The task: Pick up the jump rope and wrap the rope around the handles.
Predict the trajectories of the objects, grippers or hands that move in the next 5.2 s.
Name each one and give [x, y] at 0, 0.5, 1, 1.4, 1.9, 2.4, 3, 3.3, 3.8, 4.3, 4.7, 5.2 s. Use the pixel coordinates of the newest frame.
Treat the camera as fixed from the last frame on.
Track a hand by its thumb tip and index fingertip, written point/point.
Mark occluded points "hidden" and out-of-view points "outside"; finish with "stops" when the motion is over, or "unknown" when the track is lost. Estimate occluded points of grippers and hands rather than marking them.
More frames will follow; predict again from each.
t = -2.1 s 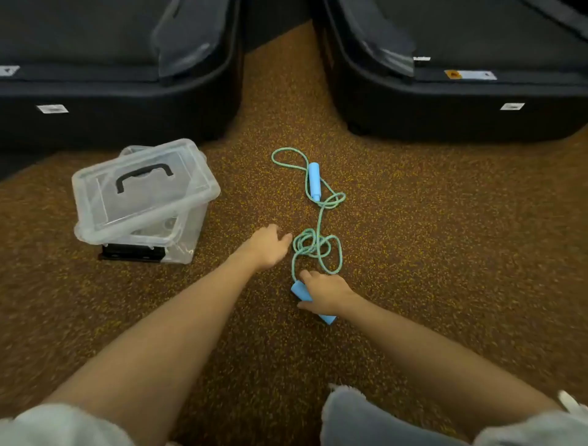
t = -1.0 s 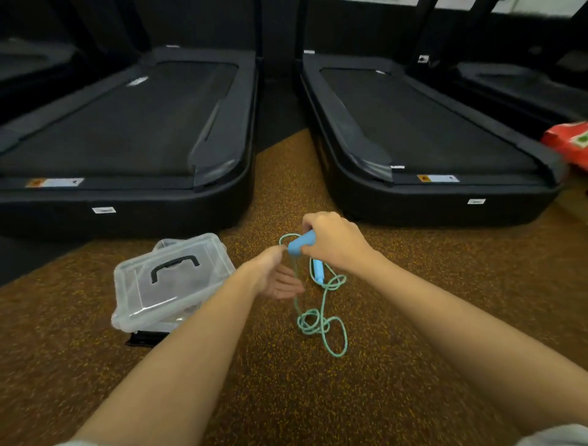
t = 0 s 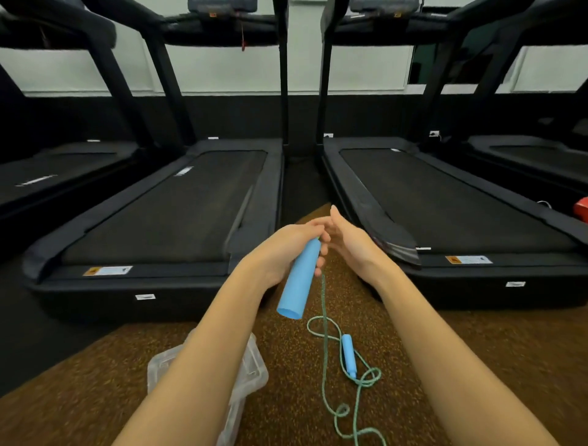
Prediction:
green jump rope with blue handles: [308, 280] [296, 282] [294, 281] [287, 274] [280, 273] [272, 278] [246, 285] [239, 287] [263, 302] [258, 287] [238, 279] [233, 278]
left hand: [327, 229]/[329, 242] [318, 236]/[322, 262] [315, 228]/[319, 257] [307, 230]/[313, 255] [303, 219]/[304, 253] [296, 231]/[296, 263] [265, 225]/[268, 241] [262, 229]/[269, 244] [270, 218]/[301, 223] [245, 195]/[278, 191] [199, 189]/[233, 177] [198, 195]/[220, 189]
right hand: [327, 208]/[301, 232] [322, 223]/[331, 240] [324, 204]/[329, 223] [319, 192]/[321, 212] [315, 189]/[313, 207] [303, 198]/[303, 214] [289, 229]/[283, 237] [306, 210]/[298, 211] [286, 194]/[280, 194] [262, 223]/[250, 224] [249, 258]/[236, 254] [248, 275]/[249, 278]

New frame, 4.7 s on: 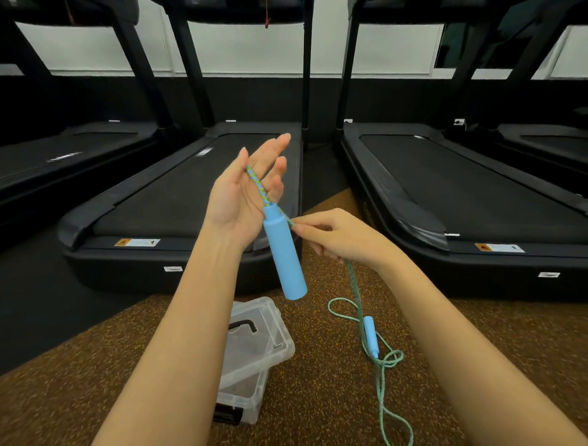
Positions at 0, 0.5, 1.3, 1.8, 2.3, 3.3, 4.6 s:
green jump rope with blue handles: [283, 244] [279, 242] [285, 248] [309, 253] [313, 259] [294, 243] [298, 251]
left hand: [250, 149]/[282, 140] [246, 157]/[263, 155] [288, 177]/[313, 185] [334, 198]/[357, 212] [351, 182]/[375, 203] [274, 151]/[304, 144] [323, 182]/[351, 207]
right hand: [294, 224]/[279, 221] [299, 237]/[298, 241] [339, 171]/[339, 187] [354, 146]/[350, 155] [345, 162]/[342, 179] [303, 231]/[283, 231] [347, 159]/[350, 174]

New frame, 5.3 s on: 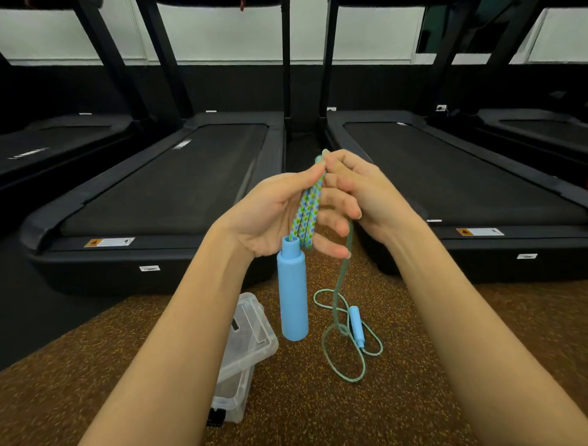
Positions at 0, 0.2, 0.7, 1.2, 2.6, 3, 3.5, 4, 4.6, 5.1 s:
green jump rope with blue handles: [292, 253] [293, 250] [285, 228] [261, 227] [285, 249] [292, 251] [289, 238] [276, 225] [265, 229] [271, 241]
left hand: [327, 170]/[361, 192] [324, 156]/[359, 173] [255, 131]/[302, 124] [217, 134]/[251, 129] [319, 168]/[357, 202] [335, 162]/[382, 205] [295, 122]/[352, 142] [238, 116]/[284, 117] [247, 132]/[288, 141] [303, 162]/[327, 187]
right hand: [318, 154]/[314, 172] [311, 167]/[301, 183] [286, 204]/[288, 234] [280, 229]/[274, 249] [339, 125]/[342, 144] [336, 130]/[340, 143] [305, 170]/[294, 184] [287, 216]/[267, 218] [299, 213]/[300, 220] [326, 157]/[329, 168]

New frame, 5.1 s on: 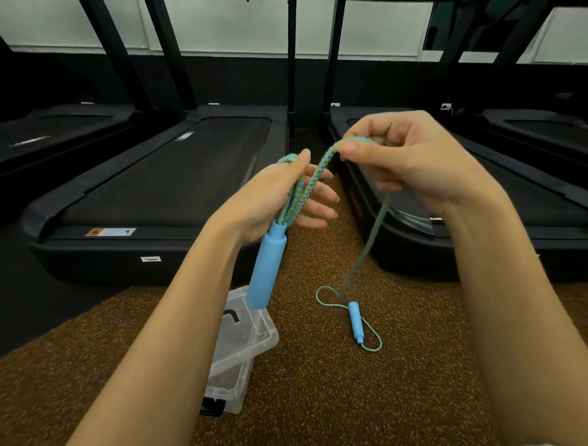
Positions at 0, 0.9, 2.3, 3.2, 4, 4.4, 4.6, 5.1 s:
green jump rope with blue handles: [277, 232] [297, 241] [267, 212] [280, 227] [298, 239] [304, 238] [304, 234] [288, 212]
left hand: [311, 153]/[334, 179] [350, 151]/[385, 189] [248, 107]/[290, 115] [315, 145]/[343, 172] [341, 118]/[394, 205] [366, 158]/[403, 191] [361, 147]/[400, 178] [305, 108]/[353, 126]
right hand: [337, 147]/[339, 158] [329, 145]/[327, 148] [306, 228]/[284, 233] [331, 161]/[337, 180] [348, 122]/[348, 140] unknown

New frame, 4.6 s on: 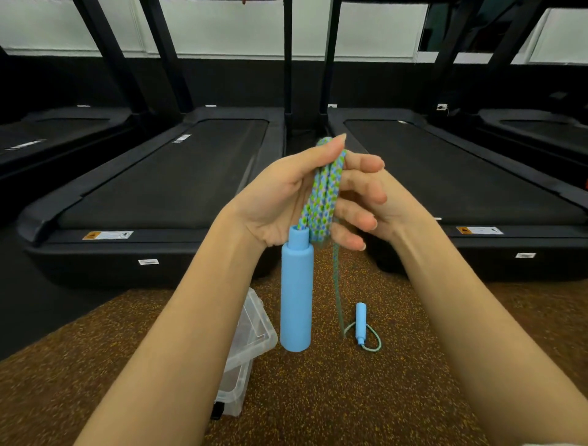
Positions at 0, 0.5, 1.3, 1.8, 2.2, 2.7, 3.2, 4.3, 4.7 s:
green jump rope with blue handles: [301, 235] [286, 213] [267, 203] [268, 211] [285, 235] [297, 239] [290, 222] [271, 203] [282, 217]
left hand: [357, 148]/[396, 179] [301, 110]/[349, 127] [258, 109]/[294, 117] [286, 136]/[309, 148] [324, 163]/[343, 204] [348, 168]/[366, 203] [327, 134]/[348, 163] [277, 122]/[302, 139] [312, 141]/[331, 166]

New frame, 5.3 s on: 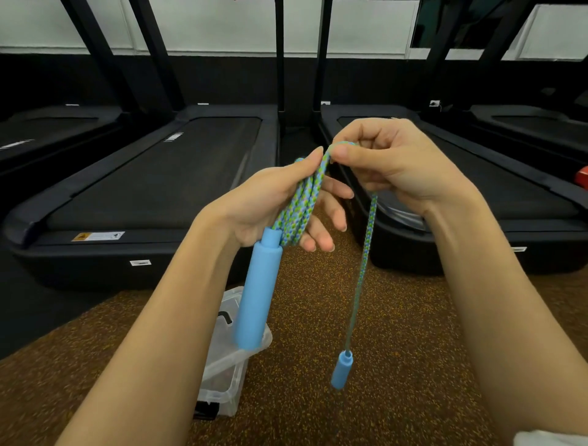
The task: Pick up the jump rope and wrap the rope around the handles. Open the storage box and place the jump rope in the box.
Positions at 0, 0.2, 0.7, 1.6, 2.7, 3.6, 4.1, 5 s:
green jump rope with blue handles: [281, 232] [287, 232] [294, 227] [267, 191] [290, 215] [270, 211] [183, 223] [105, 324]
left hand: [326, 152]/[351, 202] [329, 148]/[360, 200] [334, 129]/[381, 183] [234, 97]/[274, 104] [314, 139]/[351, 194] [287, 101]/[284, 135] [170, 138]/[152, 173] [76, 246]/[76, 275]
right hand: [327, 151]/[330, 158] [326, 151]/[332, 155] [313, 164]/[294, 159] [294, 207]/[271, 203] [328, 142]/[331, 146] [276, 146]/[251, 160] [193, 153]/[167, 166] [199, 256]/[201, 265]

